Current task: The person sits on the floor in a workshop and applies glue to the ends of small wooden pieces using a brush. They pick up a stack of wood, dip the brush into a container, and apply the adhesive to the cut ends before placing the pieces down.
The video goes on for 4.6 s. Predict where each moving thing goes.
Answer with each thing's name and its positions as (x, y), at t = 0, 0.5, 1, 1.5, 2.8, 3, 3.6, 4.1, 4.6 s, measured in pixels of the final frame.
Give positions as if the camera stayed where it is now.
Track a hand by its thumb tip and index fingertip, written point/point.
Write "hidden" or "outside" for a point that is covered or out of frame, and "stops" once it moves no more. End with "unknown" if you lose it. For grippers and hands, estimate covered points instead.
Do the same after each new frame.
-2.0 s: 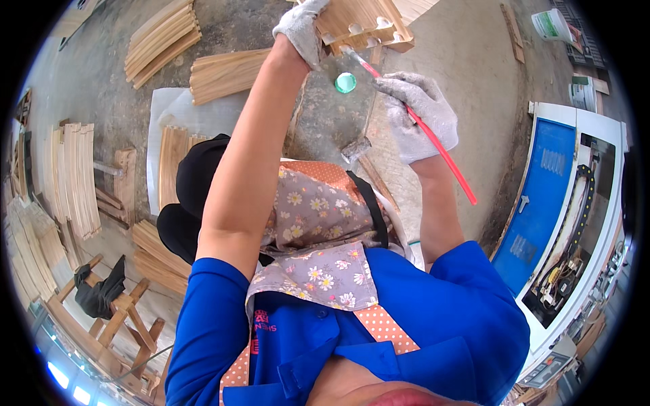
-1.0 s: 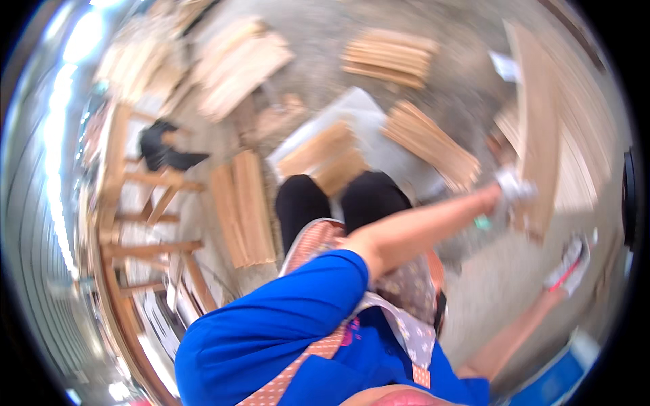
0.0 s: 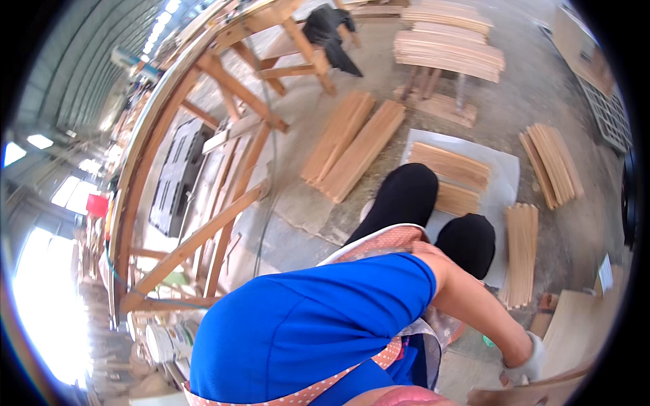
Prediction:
red-handled glue brush: hidden hidden outside (498, 390) (499, 394) outside (480, 364) (473, 365) (465, 370)
stack of long notched wooden boards: (533, 392) (541, 340) (531, 355) (553, 338) (549, 353) (546, 334) (537, 348) stops
left hand: (517, 385)/(526, 376) (548, 360)/(557, 352) (523, 362)/(526, 350) (556, 342)/(552, 336) (554, 347)/(550, 342) (556, 329)/(553, 336) (570, 333)/(562, 341) stops
right hand: (529, 362)/(539, 362) (548, 354)/(559, 355) unknown

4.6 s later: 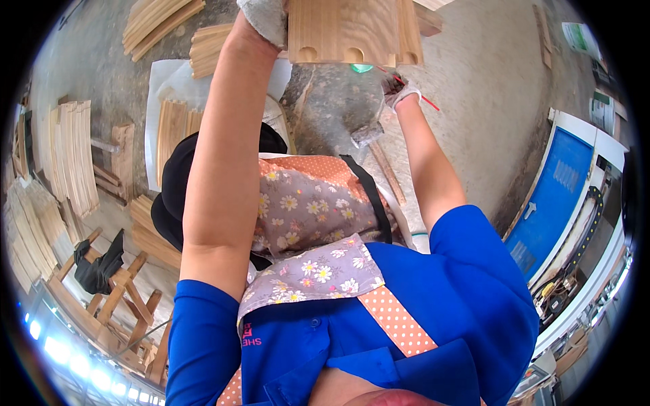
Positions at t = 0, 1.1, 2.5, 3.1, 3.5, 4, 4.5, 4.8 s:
red-handled glue brush: (408, 87) (475, 122) (463, 173) (437, 158) (420, 177) (497, 164) (470, 166) (510, 147)
stack of long notched wooden boards: (352, 25) (365, 13) (378, 18) (381, 18) (381, 17) (377, 17) stops
right hand: (403, 77)/(397, 74) (493, 134)/(477, 112) (458, 159)/(448, 137) (435, 145)/(427, 123) (404, 152)/(400, 128) (499, 169)/(497, 142) (466, 159)/(461, 141) (513, 156)/(506, 126)

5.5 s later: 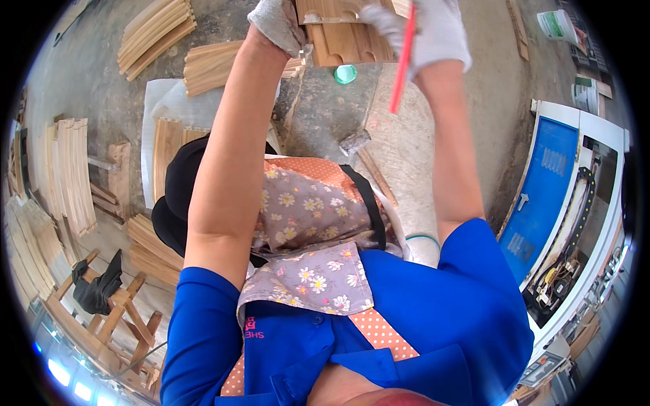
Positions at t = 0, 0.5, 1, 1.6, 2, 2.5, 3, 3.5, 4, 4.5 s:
red-handled glue brush: (410, 30) (450, 134) (427, 148) (451, 141) (445, 136) (404, 151) (415, 148) (404, 87) (388, 82) (390, 81)
stack of long notched wooden boards: (350, 22) (351, 28) (353, 28) (352, 26) (355, 27) (360, 28) (360, 27) (348, 33) (354, 27) outside
left hand: outside outside outside outside outside outside outside outside outside (324, 23)/(319, 7)
right hand: (389, 15)/outside (459, 135)/(450, 117) (419, 134)/(412, 117) (446, 137)/(439, 121) (457, 134)/(445, 120) (394, 132)/(390, 115) (398, 132)/(393, 116) (404, 77)/(395, 79) (372, 69)/(367, 78) outside

